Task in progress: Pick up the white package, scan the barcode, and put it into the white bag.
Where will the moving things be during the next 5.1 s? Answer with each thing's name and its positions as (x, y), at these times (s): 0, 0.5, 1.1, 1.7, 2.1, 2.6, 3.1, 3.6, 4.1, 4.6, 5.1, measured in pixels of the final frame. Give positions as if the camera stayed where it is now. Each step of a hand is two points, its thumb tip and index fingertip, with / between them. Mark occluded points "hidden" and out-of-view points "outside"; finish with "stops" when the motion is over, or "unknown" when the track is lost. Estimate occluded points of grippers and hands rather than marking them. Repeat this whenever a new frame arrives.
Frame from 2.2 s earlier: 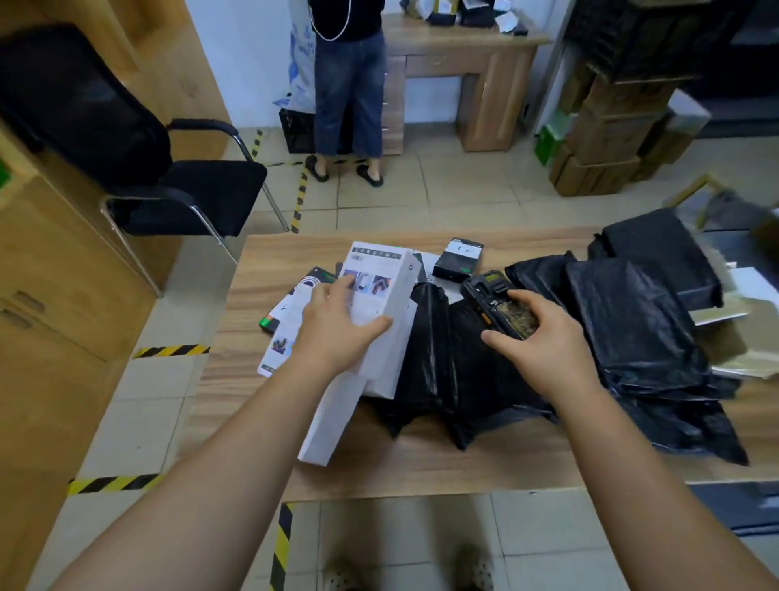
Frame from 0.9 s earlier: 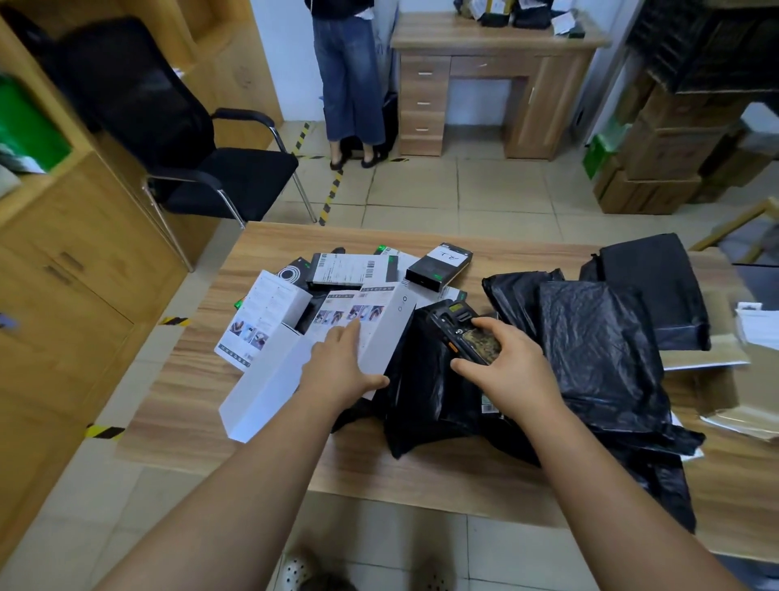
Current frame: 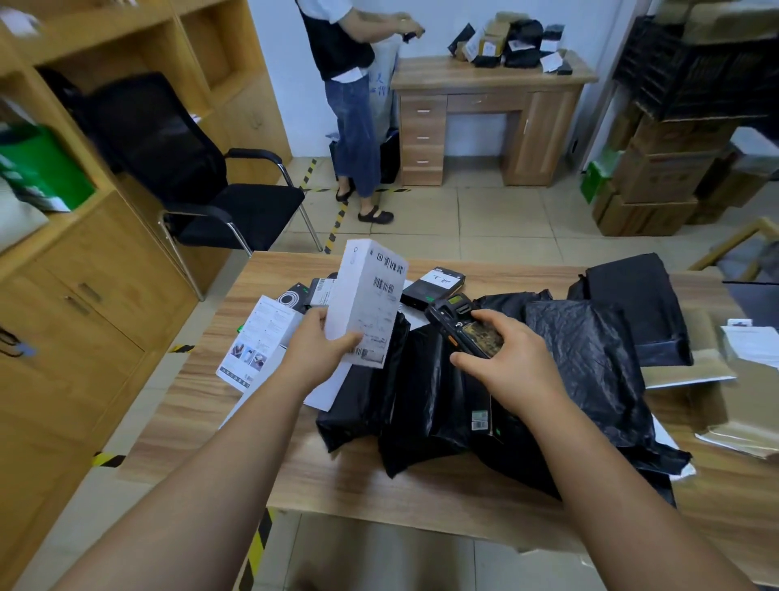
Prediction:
black handheld barcode scanner: (464, 325) (474, 284) (448, 269) (428, 235) (595, 382) hidden hidden hidden hidden hidden hidden
white box with barcode label: (366, 302) (371, 236) (339, 226) (348, 209) (501, 274) outside hidden hidden hidden hidden hidden
left hand: (360, 330)/(338, 316) (374, 281)/(339, 256) (335, 265)/(309, 245) (329, 234)/(312, 214) (472, 298)/(468, 269) outside unknown
right hand: (454, 355)/(470, 311) (464, 323)/(476, 265) (440, 308)/(451, 253) (403, 266)/(442, 217) (535, 396)/(619, 366) unknown

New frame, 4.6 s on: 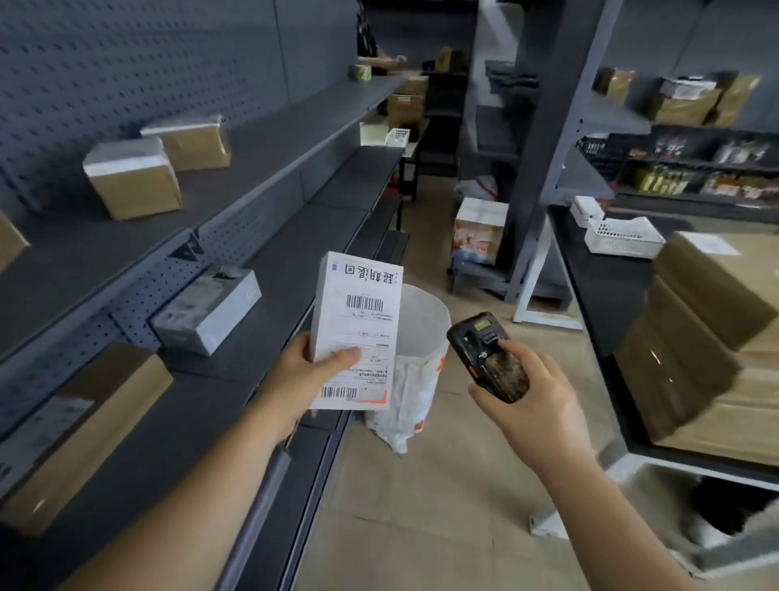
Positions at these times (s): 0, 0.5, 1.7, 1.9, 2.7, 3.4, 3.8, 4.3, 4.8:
black handheld barcode scanner: (489, 357) (468, 265) (431, 292) (426, 309) (428, 337) (422, 320) (415, 284) (368, 202) (255, 335)
white box with barcode label: (357, 331) (387, 257) (395, 312) (395, 331) (389, 368) (379, 376) (379, 376) (379, 376) hidden
left hand: (357, 351)/(347, 343) (390, 259)/(384, 253) (401, 302)/(389, 303) (397, 319)/(384, 323) (395, 359)/(381, 364) (387, 330)/(382, 332) (392, 290)/(387, 286) (349, 217)/(333, 208) (223, 464)/(145, 483)
right hand: (474, 388)/(495, 340) (459, 284)/(474, 257) (427, 298)/(434, 290) (422, 313)/(429, 307) (426, 341)/(434, 335) (419, 325)/(426, 317) (414, 293)/(417, 280) (374, 220)/(364, 197) (282, 373)/(242, 325)

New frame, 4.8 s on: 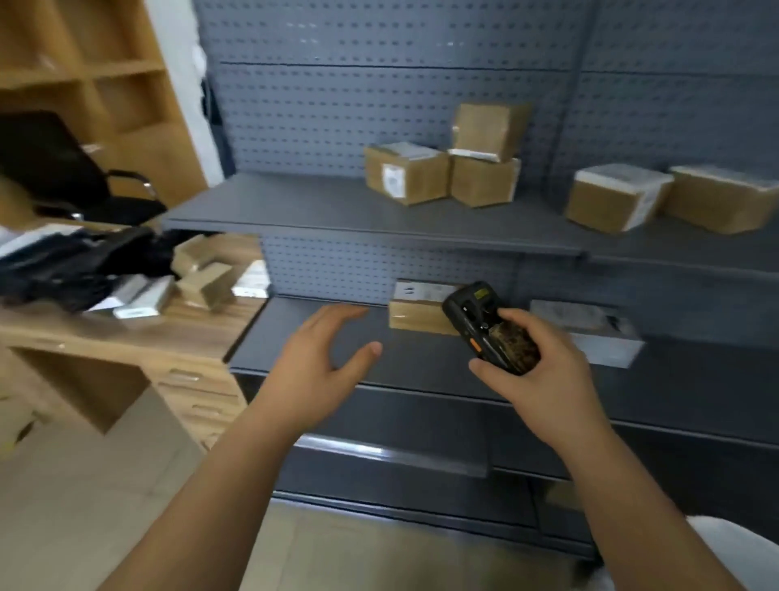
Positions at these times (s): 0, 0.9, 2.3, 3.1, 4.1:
black handheld barcode scanner: (491, 328) outside outside outside outside
left hand: (382, 344)/(369, 312) outside outside outside outside
right hand: (472, 366)/(494, 314) outside outside outside outside

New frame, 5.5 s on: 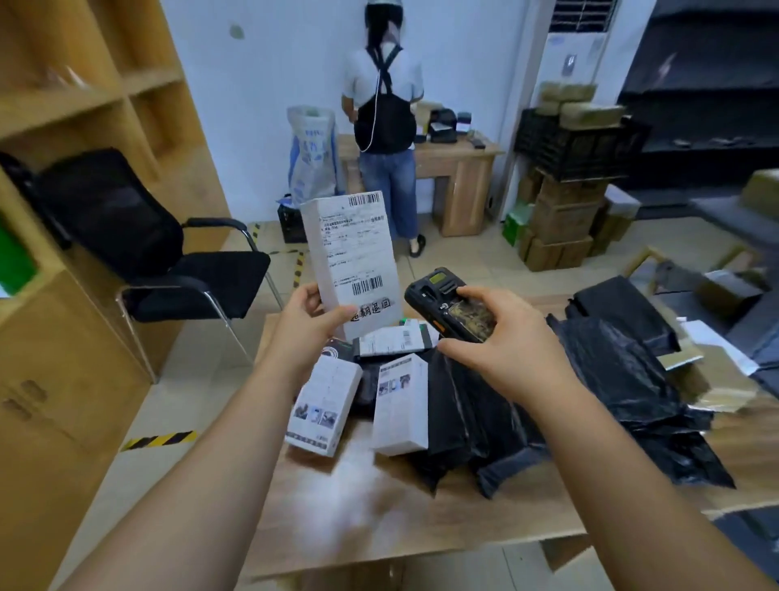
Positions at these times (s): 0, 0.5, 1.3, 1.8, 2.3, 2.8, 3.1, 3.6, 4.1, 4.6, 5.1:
black handheld barcode scanner: (450, 307) (430, 330) (633, 340) outside outside outside outside outside outside outside outside
white box with barcode label: (353, 264) (351, 242) (509, 292) outside outside outside outside outside outside outside outside
left hand: (352, 312)/(336, 291) (347, 287)/(330, 261) (503, 314)/(489, 291) outside outside outside outside outside outside outside outside
right hand: (441, 341)/(456, 286) (426, 362)/(433, 304) (606, 373)/(642, 320) outside outside outside outside outside outside outside outside

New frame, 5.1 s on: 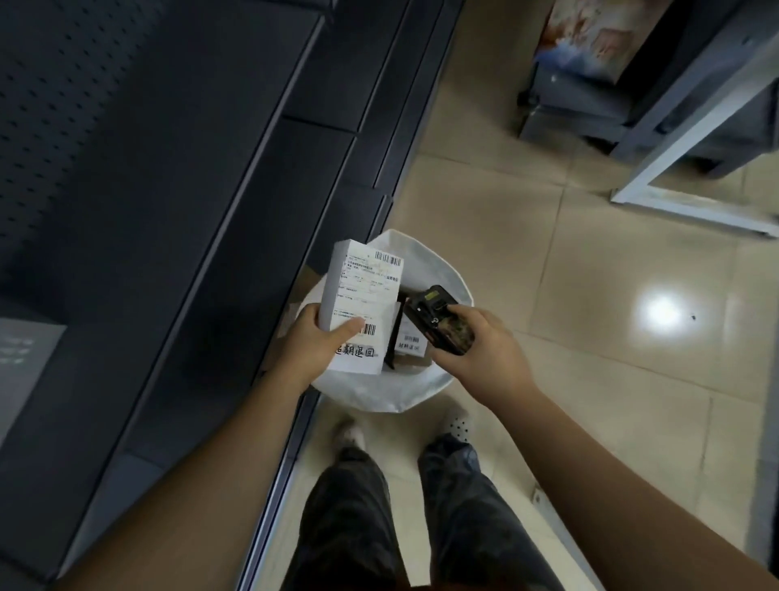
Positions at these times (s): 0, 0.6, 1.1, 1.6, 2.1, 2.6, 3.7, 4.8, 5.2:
black handheld barcode scanner: (439, 320) (427, 311) (442, 320) (445, 321) (428, 304) (199, 367) hidden hidden hidden
white box with barcode label: (362, 307) (368, 313) (406, 326) (417, 333) (417, 333) (417, 333) hidden hidden hidden
left hand: (367, 317)/(345, 311) (364, 310)/(346, 316) (406, 325)/(391, 323) (397, 319)/(396, 318) (364, 313)/(363, 298) (66, 533)/(39, 473) unknown
right hand: (432, 353)/(448, 307) (416, 326)/(440, 302) (430, 332)/(451, 313) (432, 335)/(452, 314) (416, 329)/(434, 291) (229, 437)/(184, 338) unknown

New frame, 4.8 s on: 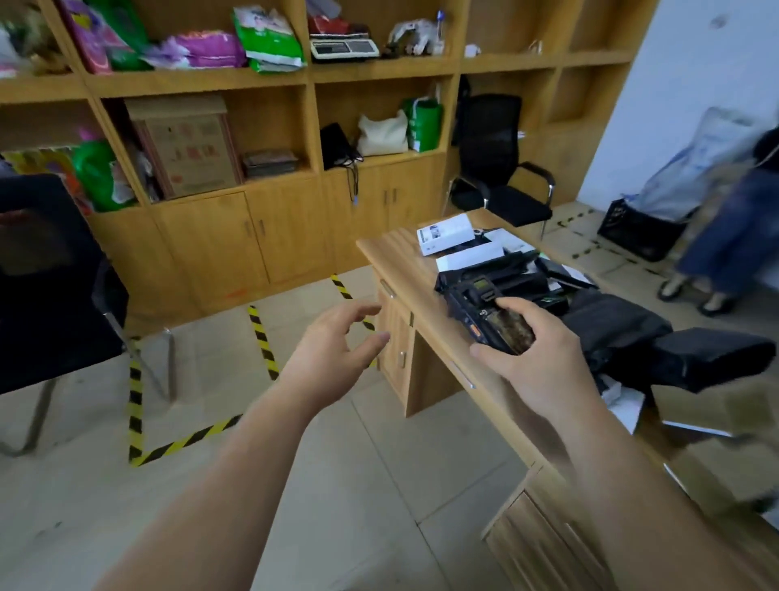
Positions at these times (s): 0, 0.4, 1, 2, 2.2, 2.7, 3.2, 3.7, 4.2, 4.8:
black handheld barcode scanner: (489, 316) (512, 246) (533, 211) (490, 245) (490, 244) (495, 247) (552, 180) (526, 168) (502, 145) (552, 267)
white box with barcode label: (470, 257) (470, 257) (470, 257) (468, 247) (463, 243) (461, 239) (509, 156) (511, 147) (488, 132) (558, 242)
left hand: (386, 329)/(383, 304) (424, 238)/(427, 224) (472, 200)/(474, 196) (459, 251)/(461, 252) (460, 245)/(462, 241) (453, 248)/(450, 244) (499, 183)/(493, 171) (504, 168)/(497, 159) (484, 142)/(480, 141) (536, 240)/(554, 239)
right hand: (471, 344)/(492, 300) (492, 267)/(517, 238) (520, 225)/(538, 208) (474, 249)/(500, 245) (473, 248)/(500, 243) (479, 251)/(506, 245) (530, 193)/(562, 175) (510, 183)/(532, 165) (482, 159)/(509, 142) (523, 271)/(567, 267)

